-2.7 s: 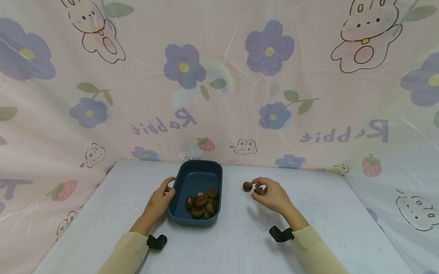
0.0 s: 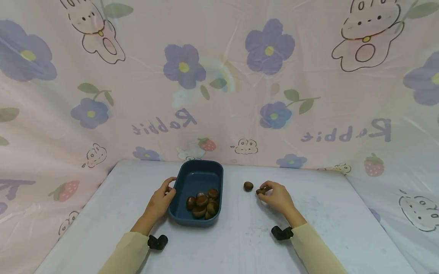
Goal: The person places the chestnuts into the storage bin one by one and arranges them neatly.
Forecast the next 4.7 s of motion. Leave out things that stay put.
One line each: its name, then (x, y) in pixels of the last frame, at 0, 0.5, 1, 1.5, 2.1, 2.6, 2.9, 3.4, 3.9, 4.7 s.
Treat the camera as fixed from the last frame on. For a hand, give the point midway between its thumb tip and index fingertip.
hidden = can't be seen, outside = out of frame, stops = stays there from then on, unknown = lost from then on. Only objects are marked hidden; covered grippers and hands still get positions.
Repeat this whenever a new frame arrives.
brown chestnut: (261, 191) (257, 194) (249, 191) (241, 190) (230, 189) (221, 190) (218, 191) (216, 193) stops
right hand: (262, 193) (259, 196) (251, 196) (244, 193) (232, 193) (222, 193) (217, 194) (215, 196) stops

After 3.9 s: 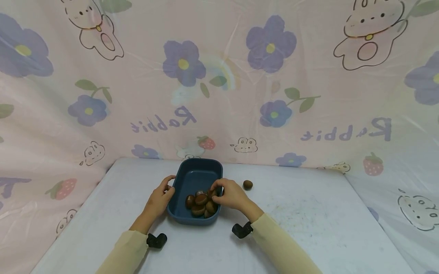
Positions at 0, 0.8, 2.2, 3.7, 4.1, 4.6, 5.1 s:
right hand: (214, 196) (213, 195) (225, 188) (246, 185) (248, 185) stops

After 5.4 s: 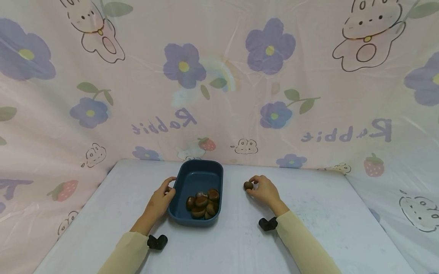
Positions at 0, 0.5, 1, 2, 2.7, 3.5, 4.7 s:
brown chestnut: (248, 186) (248, 186) (247, 186) (239, 186) (226, 188) (215, 195) (211, 197)
right hand: (251, 188) (250, 188) (249, 189) (240, 189) (227, 191) (215, 197) (212, 200)

